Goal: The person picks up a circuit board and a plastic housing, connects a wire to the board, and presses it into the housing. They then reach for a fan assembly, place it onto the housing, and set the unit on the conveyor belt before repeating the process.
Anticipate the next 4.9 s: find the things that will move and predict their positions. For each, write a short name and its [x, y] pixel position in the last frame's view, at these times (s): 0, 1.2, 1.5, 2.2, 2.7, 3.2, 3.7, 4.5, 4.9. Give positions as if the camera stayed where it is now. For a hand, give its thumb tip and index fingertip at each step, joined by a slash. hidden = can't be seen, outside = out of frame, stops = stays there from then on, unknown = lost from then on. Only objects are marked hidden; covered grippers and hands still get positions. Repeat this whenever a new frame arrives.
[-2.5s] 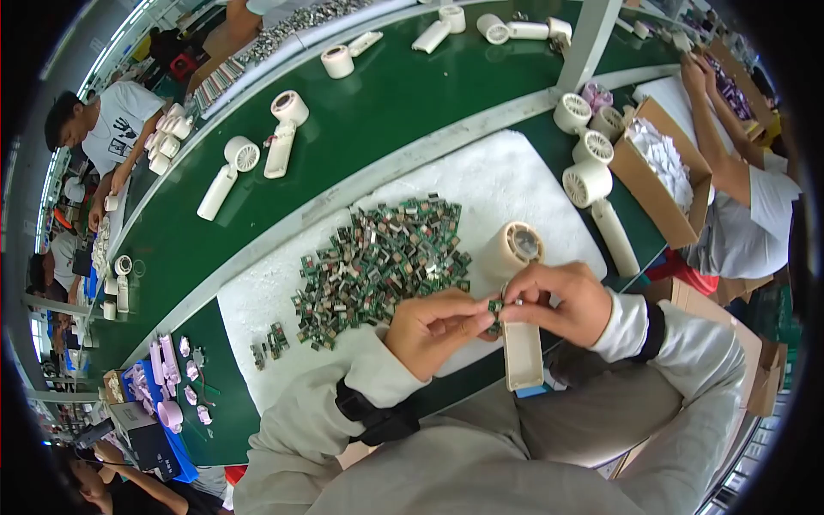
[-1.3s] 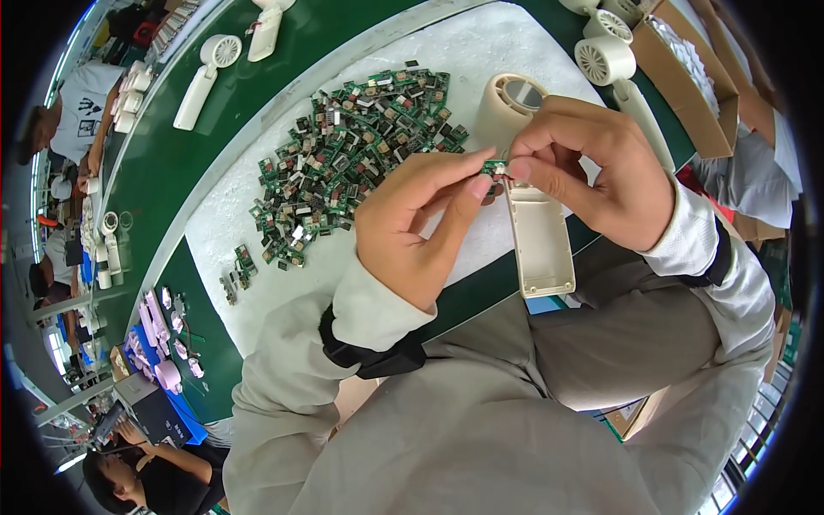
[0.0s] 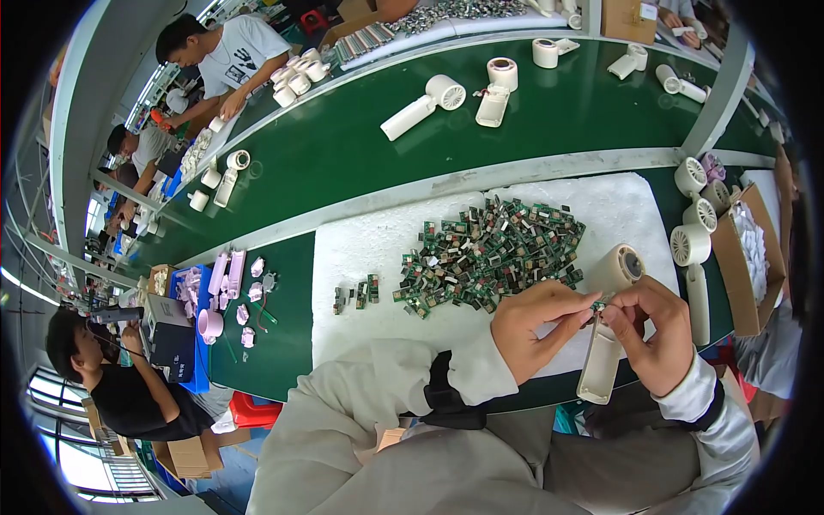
cream handheld fan housing: [606, 330] [635, 336] [637, 348] [708, 213] [623, 115] stops
cream handheld fan housing: [628, 61] [628, 61] [628, 61] [628, 61] [628, 61] [628, 61] [596, 27] [562, 73] [605, 294]
small green circuit board: [599, 308] [600, 308] [602, 329] [607, 186] [588, 92] [588, 92] [588, 92] hidden hidden
left hand: [580, 320]/[600, 293] [606, 327]/[623, 304] [605, 340]/[621, 322] [610, 318]/[626, 293] [580, 356]/[594, 343] [576, 429]/[594, 404] [556, 428]/[577, 394] [545, 331]/[563, 322] [538, 316]/[549, 303]
right hand: [614, 315]/[620, 315] [640, 321]/[643, 314] [635, 337]/[639, 327] [711, 197]/[701, 184] [622, 75]/[623, 80] [673, 78]/[681, 72] [657, 59]/[661, 71] [656, 120]/[651, 117] [585, 359]/[589, 305]

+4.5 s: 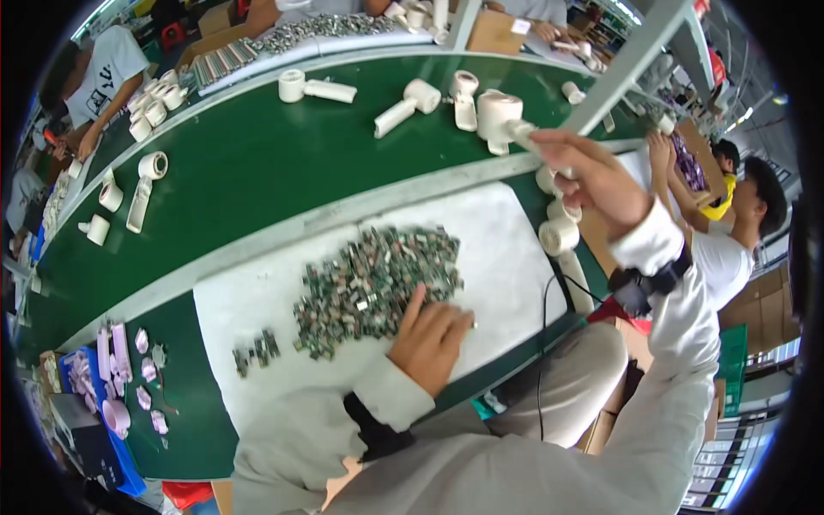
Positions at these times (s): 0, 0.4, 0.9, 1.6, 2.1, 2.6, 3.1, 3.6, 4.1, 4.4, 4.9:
cream handheld fan housing: [512, 126] [503, 290] [491, 305] [491, 305] [491, 305] [491, 305] [486, 321] [487, 324] [486, 318] [496, 326] [500, 319]
small green circuit board: hidden [451, 315] [449, 313] [442, 312] [454, 315] [456, 308] [459, 305] [459, 309] [465, 307] [485, 320] [482, 313]
left hand: [453, 334]/[468, 323] [445, 324]/[454, 311] [451, 324]/[446, 302] [453, 325]/[450, 306] [456, 324]/[452, 305] [454, 317]/[450, 290] [453, 316]/[454, 285] [450, 322]/[454, 296] [444, 319]/[455, 297] [467, 333]/[480, 311] [472, 330]/[481, 312]
right hand: [543, 139]/[534, 133] [502, 348]/[492, 303] [492, 328]/[479, 309] [478, 317]/[474, 308] [476, 323]/[473, 313] [481, 319]/[476, 309] [482, 321]/[478, 308] [484, 321]/[479, 308] [486, 316]/[478, 303] [498, 328]/[495, 319] [495, 323]/[494, 306]

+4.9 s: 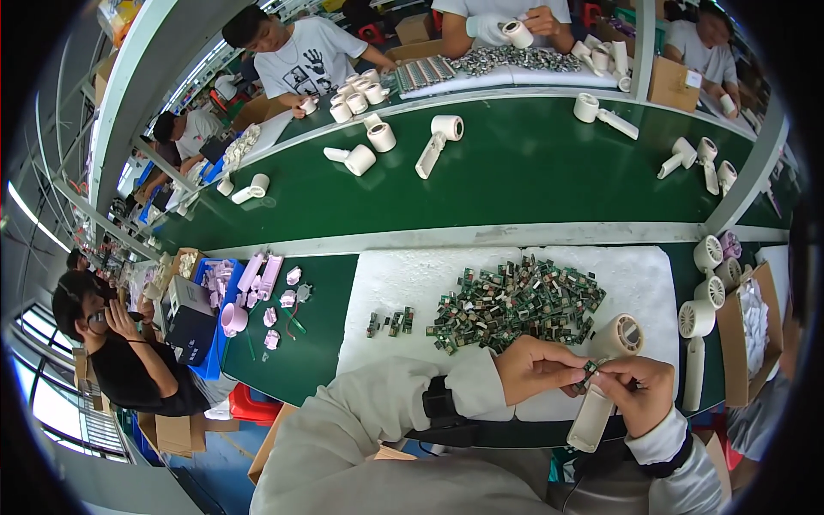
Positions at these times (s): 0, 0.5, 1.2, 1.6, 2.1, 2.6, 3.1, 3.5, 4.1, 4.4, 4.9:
small green circuit board: [590, 368] [579, 375] [578, 366] [573, 364] [571, 360] [574, 362] [572, 360] [570, 357] [572, 360] [569, 376] [567, 376]
left hand: [574, 380]/[589, 367] [566, 383]/[580, 374] [563, 371]/[579, 352] [553, 370]/[568, 352] [556, 371]/[568, 349] [556, 375]/[574, 352] [554, 373]/[571, 352] [553, 370]/[569, 350] [557, 371]/[573, 351] [550, 383]/[569, 369] [550, 385]/[569, 369]
right hand: [596, 382]/[602, 366] [587, 385]/[589, 363] [591, 387]/[589, 379] [591, 384]/[592, 374] [594, 369]/[602, 358] [592, 374]/[599, 363] [588, 372]/[594, 363] [591, 372]/[598, 364] [590, 378]/[596, 365] [590, 387]/[590, 374] [585, 386]/[584, 375]

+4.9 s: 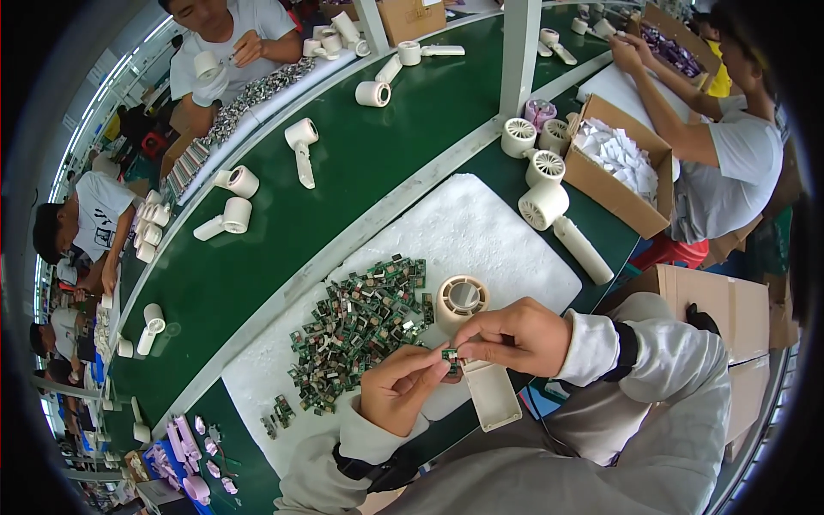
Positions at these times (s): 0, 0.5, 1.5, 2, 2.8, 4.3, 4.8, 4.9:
cream handheld fan housing: [479, 358] [484, 335] [393, 93] [430, 91] stops
cream handheld fan housing: [303, 151] [303, 151] [303, 151] [333, 157] hidden [400, 114] [400, 114] [414, 110]
left hand: [440, 373]/[445, 348] [448, 360]/[445, 337] [465, 350]/[463, 335] [464, 342]/[462, 333] [445, 339]/[449, 327] [446, 342]/[450, 330] [448, 349]/[450, 329] [450, 353]/[454, 330]
right hand: [469, 355]/[462, 345] [475, 335]/[468, 324] [348, 136]/[365, 123] [378, 159]/[396, 136] [558, 513]/[570, 511] [595, 419]/[607, 387] [456, 158]/[472, 145] [442, 151]/[457, 140]

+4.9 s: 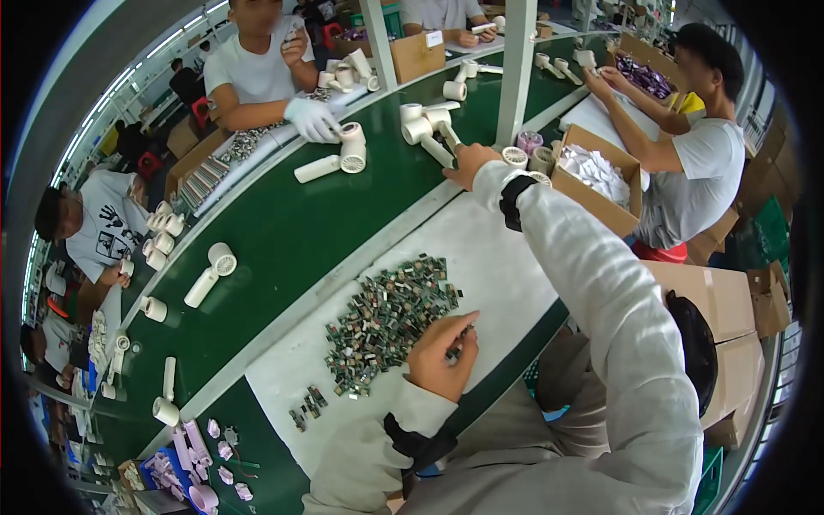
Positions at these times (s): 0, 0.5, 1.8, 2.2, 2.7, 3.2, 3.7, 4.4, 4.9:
cream handheld fan housing: [427, 140] [444, 176] [469, 282] [469, 282] [469, 282] [467, 311] [469, 311] [480, 314] [484, 322]
small green circuit board: [461, 335] [457, 324] [460, 324] [436, 310] [440, 311] [440, 307] [441, 308] [450, 312] [461, 326]
left hand: [470, 335]/[472, 314] [463, 336]/[462, 314] [459, 337]/[457, 318] [436, 326]/[428, 303] [441, 326]/[435, 303] [442, 324]/[434, 300] [442, 325]/[436, 301] [448, 329]/[444, 306] [461, 345]/[459, 324]
right hand: [449, 176]/[461, 167] [464, 202]/[461, 185] [458, 300]/[458, 295] [463, 295]/[455, 291] [464, 287]/[457, 285] [462, 303]/[456, 298] [461, 305]/[455, 298] [469, 308]/[461, 298] [479, 327]/[474, 315]

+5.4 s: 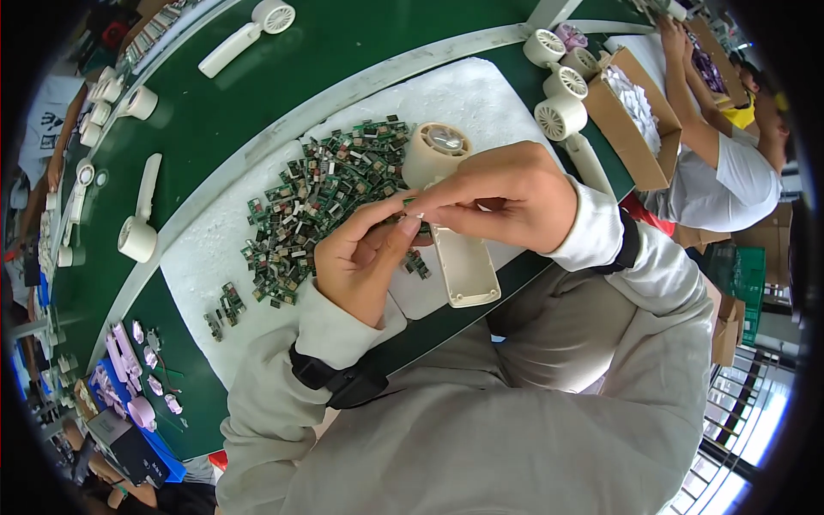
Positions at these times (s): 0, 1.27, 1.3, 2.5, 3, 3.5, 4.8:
cream handheld fan housing: [455, 221] [425, 226] [424, 225] outside stops
cream handheld fan housing: hidden hidden hidden hidden outside [440, 46] [463, 198]
small green circuit board: [413, 206] [397, 203] [396, 202] hidden hidden hidden hidden
left hand: [410, 229]/[409, 197] [391, 237]/[393, 200] [388, 237]/[388, 198] [450, 293]/[464, 270] [454, 324]/[467, 287] [442, 281]/[455, 259] [461, 284]/[466, 263]
right hand: [439, 220]/[419, 204] [426, 226]/[419, 213] [428, 223]/[421, 211] outside outside [521, 98]/[503, 68] [457, 211]/[444, 199]

